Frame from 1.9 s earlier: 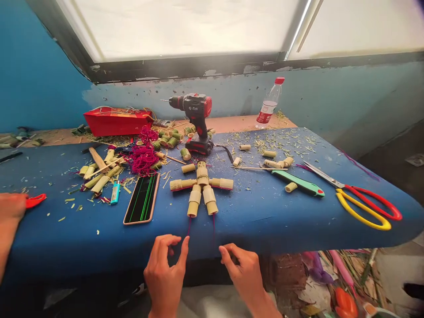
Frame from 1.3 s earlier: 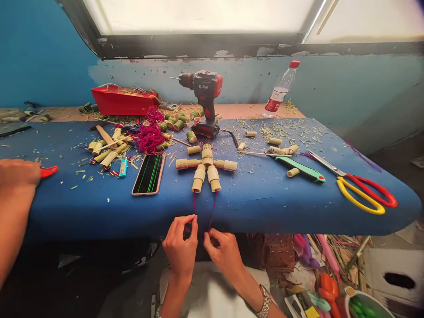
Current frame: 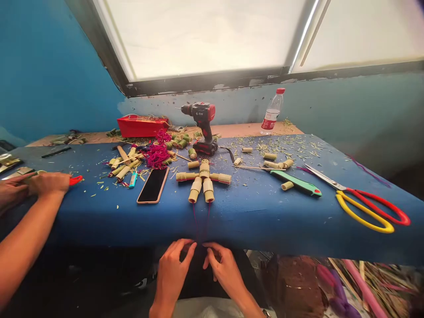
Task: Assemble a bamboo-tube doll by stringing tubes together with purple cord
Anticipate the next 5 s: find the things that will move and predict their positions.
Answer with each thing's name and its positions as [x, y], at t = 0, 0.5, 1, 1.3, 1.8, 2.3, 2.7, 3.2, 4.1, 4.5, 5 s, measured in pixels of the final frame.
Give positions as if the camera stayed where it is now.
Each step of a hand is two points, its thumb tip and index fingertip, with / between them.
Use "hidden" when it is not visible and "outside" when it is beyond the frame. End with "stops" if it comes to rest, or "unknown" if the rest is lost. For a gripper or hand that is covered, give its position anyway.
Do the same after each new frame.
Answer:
purple cord: [201, 231] [204, 235] [204, 223] [204, 213] [200, 214] [197, 213] [199, 213] [199, 218] [203, 225] [195, 228] [199, 232]
left hand: [196, 244]/[196, 248] [211, 240]/[211, 248] [214, 267]/[218, 283] [188, 233]/[203, 241] [210, 195]/[213, 202] [208, 190]/[204, 202] [208, 189]/[205, 200] [208, 190]/[206, 200] [198, 197]/[202, 207] [198, 202]/[200, 215] [195, 216]/[199, 230]
right hand: [206, 246]/[201, 247] [225, 255]/[215, 254] [200, 228]/[190, 239] [200, 214]/[195, 235] [194, 221]/[195, 247] [199, 220]/[197, 251] [198, 221]/[197, 256] [198, 233]/[197, 265] [204, 244]/[208, 283] unknown

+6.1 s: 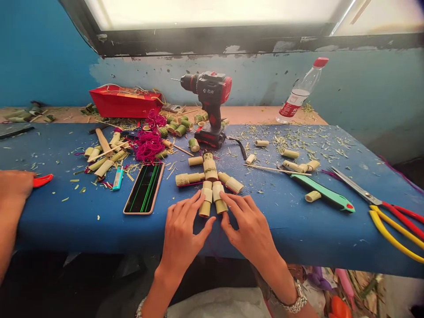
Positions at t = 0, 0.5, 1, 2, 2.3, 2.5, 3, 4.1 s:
purple cord: [213, 240] [213, 240] [213, 240] [216, 251] [213, 250] [212, 254] [205, 256] outside
left hand: [209, 215]/[205, 197] [209, 214]/[202, 196] [195, 241]/[195, 253] [212, 257]/[208, 259] [211, 255]/[211, 257] [208, 264]/[210, 267] [190, 291]/[189, 299] outside
right hand: [226, 211]/[219, 193] [240, 213]/[228, 198] [251, 219]/[244, 235] [223, 263]/[214, 260] [217, 263]/[209, 257] [219, 266]/[212, 262] [212, 269]/[213, 259] [282, 265]/[273, 266]

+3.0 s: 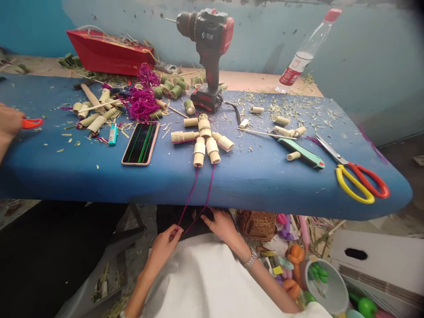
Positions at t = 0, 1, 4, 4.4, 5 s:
purple cord: [196, 205] [197, 215] hidden hidden hidden
left hand: [183, 229]/[182, 235] [128, 226]/[125, 234] unknown
right hand: [202, 215]/[203, 209] [257, 194]/[250, 194] unknown

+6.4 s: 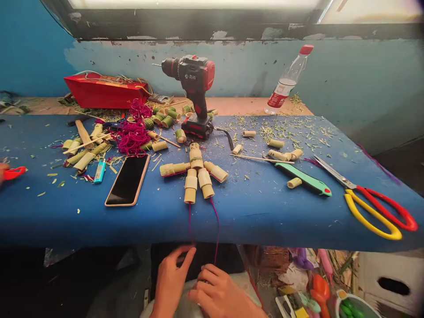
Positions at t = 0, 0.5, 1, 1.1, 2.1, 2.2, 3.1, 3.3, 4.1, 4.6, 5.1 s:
purple cord: [215, 237] [208, 233] [206, 234] [206, 236] [204, 246] [204, 247] [193, 253] [202, 246] [205, 245] [201, 222] [206, 217]
left hand: [195, 247]/[195, 250] [200, 248]/[195, 247] [209, 245]/[201, 240] [209, 246]/[204, 241] [200, 226]/[216, 225] [205, 209]/[218, 213] [209, 194]/[199, 209] [210, 196]/[203, 208] [198, 197]/[193, 216] [204, 235]/[204, 255] [195, 199]/[191, 182]
right hand: [194, 295]/[191, 298] [234, 294]/[223, 293] [220, 249]/[211, 243] [217, 250]/[207, 244] [205, 274]/[201, 285] [207, 282]/[201, 291] [201, 270]/[210, 275] [221, 204]/[223, 214] [206, 190]/[211, 197] [211, 188]/[214, 190] [214, 194]/[213, 192]

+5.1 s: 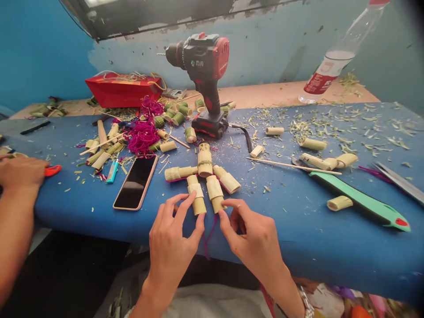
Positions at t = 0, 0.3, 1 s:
purple cord: [208, 242] [208, 242] [210, 225]
left hand: [200, 211]/[196, 192] [187, 218]/[192, 201] [197, 213]/[195, 193]
right hand: [222, 209]/[221, 206] [228, 230]/[222, 227] [192, 245]/[191, 231]

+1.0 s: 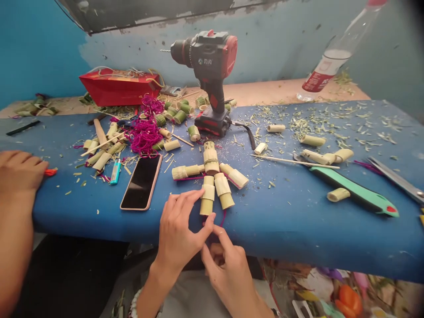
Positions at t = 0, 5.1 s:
purple cord: [221, 222] [189, 229]
left hand: [208, 211]/[205, 191] [185, 235]/[210, 242]

